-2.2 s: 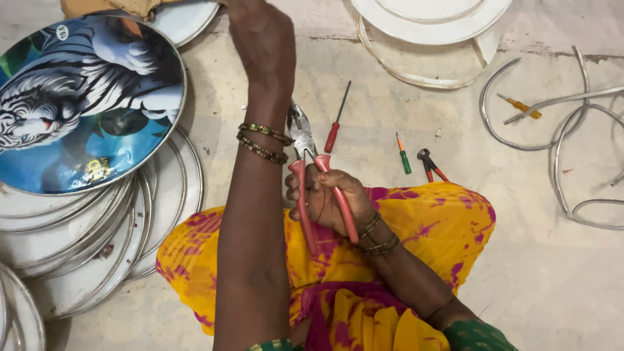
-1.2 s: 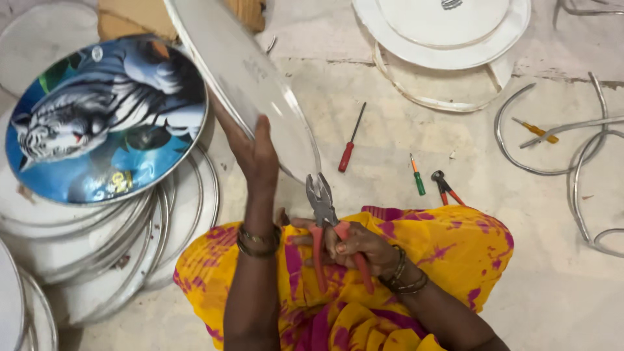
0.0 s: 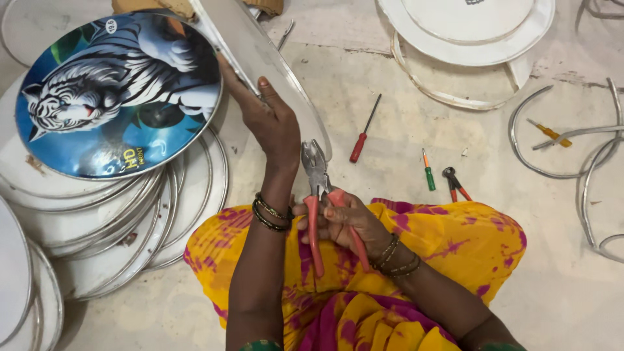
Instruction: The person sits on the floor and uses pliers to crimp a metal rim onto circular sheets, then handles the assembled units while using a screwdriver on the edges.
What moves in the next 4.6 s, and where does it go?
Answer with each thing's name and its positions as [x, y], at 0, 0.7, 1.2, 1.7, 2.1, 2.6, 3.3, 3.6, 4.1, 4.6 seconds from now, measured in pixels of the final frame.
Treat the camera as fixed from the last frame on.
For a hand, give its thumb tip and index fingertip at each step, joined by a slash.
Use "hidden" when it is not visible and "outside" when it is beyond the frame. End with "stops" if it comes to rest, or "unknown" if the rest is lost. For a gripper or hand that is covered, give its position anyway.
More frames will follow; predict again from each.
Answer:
white round drumhead: [265, 68] [307, 76] [354, 108] [269, 63] [267, 69] [267, 64] [263, 71] [256, 70] [218, 69] [228, 68]
silver metal rim strip: [322, 132] [354, 212] [400, 187] [391, 157] [386, 156] [378, 161] [349, 184] [356, 148] [402, 71] [412, 63]
red-handled combination pliers: [325, 200] [362, 252] [377, 225] [366, 198] [358, 196] [350, 198] [324, 212] [338, 231] [380, 167] [379, 184]
left hand: [263, 80]/[219, 59] [243, 57]/[226, 45] [296, 111]/[292, 92] [248, 54]/[219, 22] [258, 62]/[219, 33] [263, 61]/[229, 36] [247, 65]/[220, 38] [229, 61]/[196, 37] [226, 57]/[158, 32] [309, 49]/[286, 36]
right hand: [329, 208]/[310, 200] [374, 276]/[336, 256] [389, 259]/[347, 214] [378, 231]/[333, 186] [368, 225]/[327, 189] [361, 226]/[312, 191] [339, 240]/[291, 211] [343, 237]/[311, 223] [378, 175]/[384, 168] [371, 90]/[352, 90]

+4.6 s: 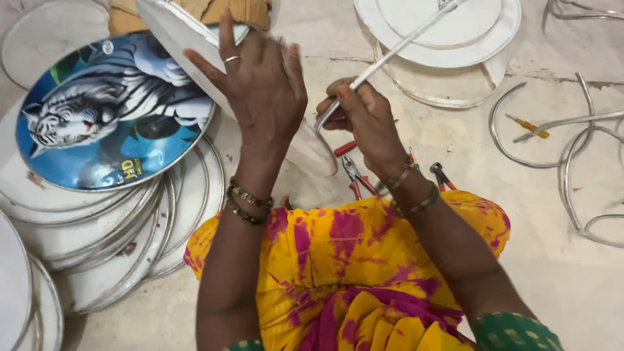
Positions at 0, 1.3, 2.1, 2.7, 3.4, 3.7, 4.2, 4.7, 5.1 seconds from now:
white round drumhead: [219, 73] [227, 127] [259, 108] [244, 116] [313, 60] [336, 68] [385, 64] [343, 22] [278, 54]
silver metal rim strip: [382, 62] hidden [322, 7] [403, 37] [356, 177] [359, 210] [365, 227] [364, 211] [349, 200]
left hand: [290, 53]/[269, 43] [310, 22]/[310, 26] [297, 39]/[294, 47] [309, 75]/[301, 78] [303, 97]/[301, 98] [322, 138]/[326, 109] [363, 91]/[365, 57] [340, 29]/[330, 15] [215, 25]/[211, 27]
right hand: [348, 88]/[332, 90] outside outside [375, 53]/[357, 47] [347, 141]/[332, 137] [345, 175]/[338, 162] [347, 164]/[347, 167] [358, 150]/[346, 147] [349, 195]/[331, 192]

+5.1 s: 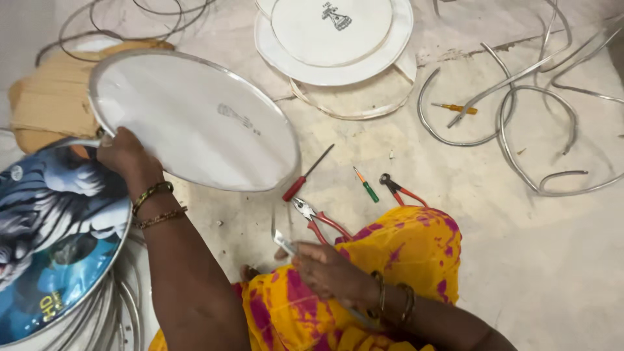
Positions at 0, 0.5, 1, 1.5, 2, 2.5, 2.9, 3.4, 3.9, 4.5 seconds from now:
white round drumhead: [195, 121] [181, 108] [105, 161] [156, 136] [185, 149] [179, 152] [146, 132] [158, 149] [136, 163] [115, 183]
silver metal rim strip: [297, 255] [293, 264] [287, 257] [324, 198] [388, 277] [389, 281] [376, 269] [425, 248] [348, 195] [449, 265]
left hand: [117, 120]/[116, 121] [192, 168]/[184, 156] [140, 187]/[108, 186] [146, 157]/[109, 146] [205, 185]/[174, 154] [201, 175]/[179, 158] [106, 125]/[68, 125] [193, 174]/[169, 161] [170, 177]/[145, 168] [68, 191]/[23, 198]
right hand: [295, 253]/[279, 253] [284, 257]/[276, 269] [286, 259]/[288, 276] [349, 217]/[346, 228] [254, 244]/[265, 240] [245, 225]/[252, 225] [237, 213]/[248, 208] [248, 197]/[260, 193] [241, 220]/[244, 217] [243, 213]/[238, 205]

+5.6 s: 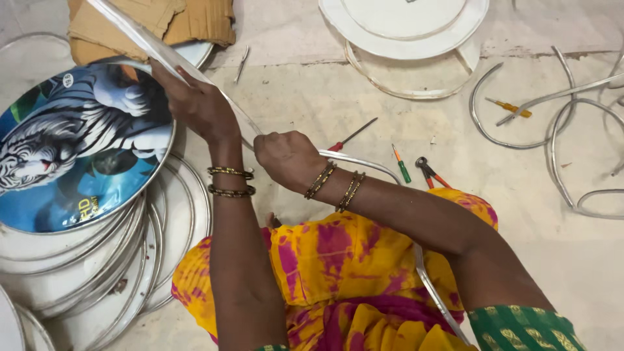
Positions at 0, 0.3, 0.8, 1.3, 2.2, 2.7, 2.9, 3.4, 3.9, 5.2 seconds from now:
white round drumhead: [175, 60] [249, 104] [250, 84] [181, 81] [220, 125] [204, 112] [199, 108] [188, 157] [210, 132] [230, 127]
silver metal rim strip: [390, 175] [418, 190] [448, 190] [431, 199] [454, 177] [416, 152] [410, 148] [453, 140] [507, 80] outside
green and orange screwdriver: [402, 165] [402, 165] [402, 165] [402, 165] [402, 165] [402, 165] [402, 165] [402, 165] [402, 165] [388, 102]
left hand: [177, 71]/[148, 59] [167, 98]/[149, 95] [213, 115]/[221, 103] [135, 140]/[133, 113] [213, 83]/[149, 23] unknown
right hand: [268, 154]/[268, 150] [281, 203]/[287, 192] [310, 201]/[308, 192] [290, 221]/[273, 201] [267, 80]/[278, 56] [356, 184]/[350, 139] [453, 308]/[493, 297] [494, 335]/[502, 334] [571, 101]/[571, 101] [386, 116]/[387, 121]

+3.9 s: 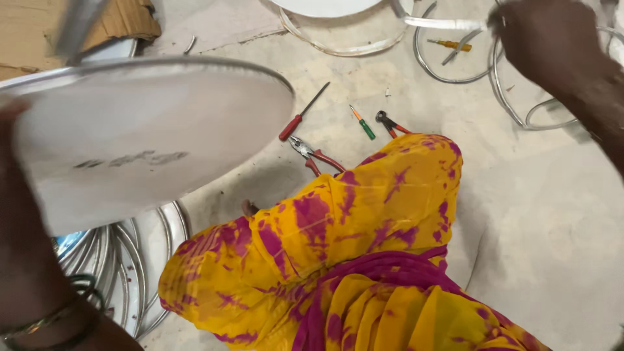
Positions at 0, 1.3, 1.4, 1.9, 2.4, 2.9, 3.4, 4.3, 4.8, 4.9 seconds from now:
white round drumhead: [137, 146] [158, 136] [153, 130] [189, 96] [240, 129] [250, 155] [236, 154] [234, 153] [246, 157] [243, 158]
silver metal rim strip: [439, 23] outside [192, 9] outside [34, 69] [125, 125] [57, 202] [60, 219] [68, 218] [63, 218]
green and orange screwdriver: [363, 123] [330, 72] [307, 56] [188, 104] [311, 67] [353, 71] [283, 89] [227, 108] [229, 100] [225, 101]
left hand: [45, 92]/[47, 96] [91, 80]/[75, 87] [91, 65]/[73, 68] [131, 40]/outside [48, 102]/outside [142, 122]/[118, 124] [147, 95]/[143, 122] [163, 87]/[169, 107] [175, 93]/[175, 113] [177, 95]/[173, 117]
right hand: [502, 32]/[502, 32] [333, 87]/[336, 92] [303, 75]/[308, 81] [185, 127]/[186, 82] [307, 89]/[292, 77] [346, 102]/[322, 88] [294, 95]/[282, 70] [243, 113]/[239, 99] [248, 116]/[244, 90] [248, 118]/[241, 91]

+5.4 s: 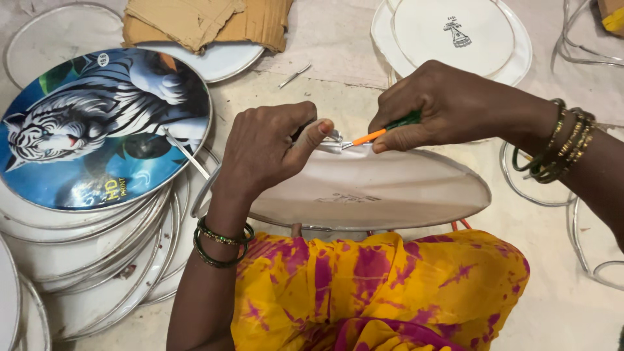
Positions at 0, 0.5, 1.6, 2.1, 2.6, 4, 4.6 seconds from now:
white round drumhead: [356, 187] [361, 198] [348, 217] [343, 178] [296, 68] [257, 81] [262, 105]
silver metal rim strip: [197, 164] [203, 166] [176, 207] [265, 110] [280, 190] [302, 156] [306, 172]
green and orange screwdriver: [380, 133] [377, 153] [322, 161] [467, 133] [437, 197] stops
left hand: [330, 121]/[306, 136] [312, 111]/[300, 143] [256, 116]/[266, 146] [248, 89]/[248, 111] [207, 105]/[213, 112] [262, 73]/[236, 61] [212, 28]/[208, 30]
right hand: [380, 153]/[371, 141] [375, 162]/[365, 166] [319, 167]/[311, 166] [449, 135]/[453, 127] [411, 158]/[418, 131] [299, 165]/[292, 174] [315, 193]/[312, 210]

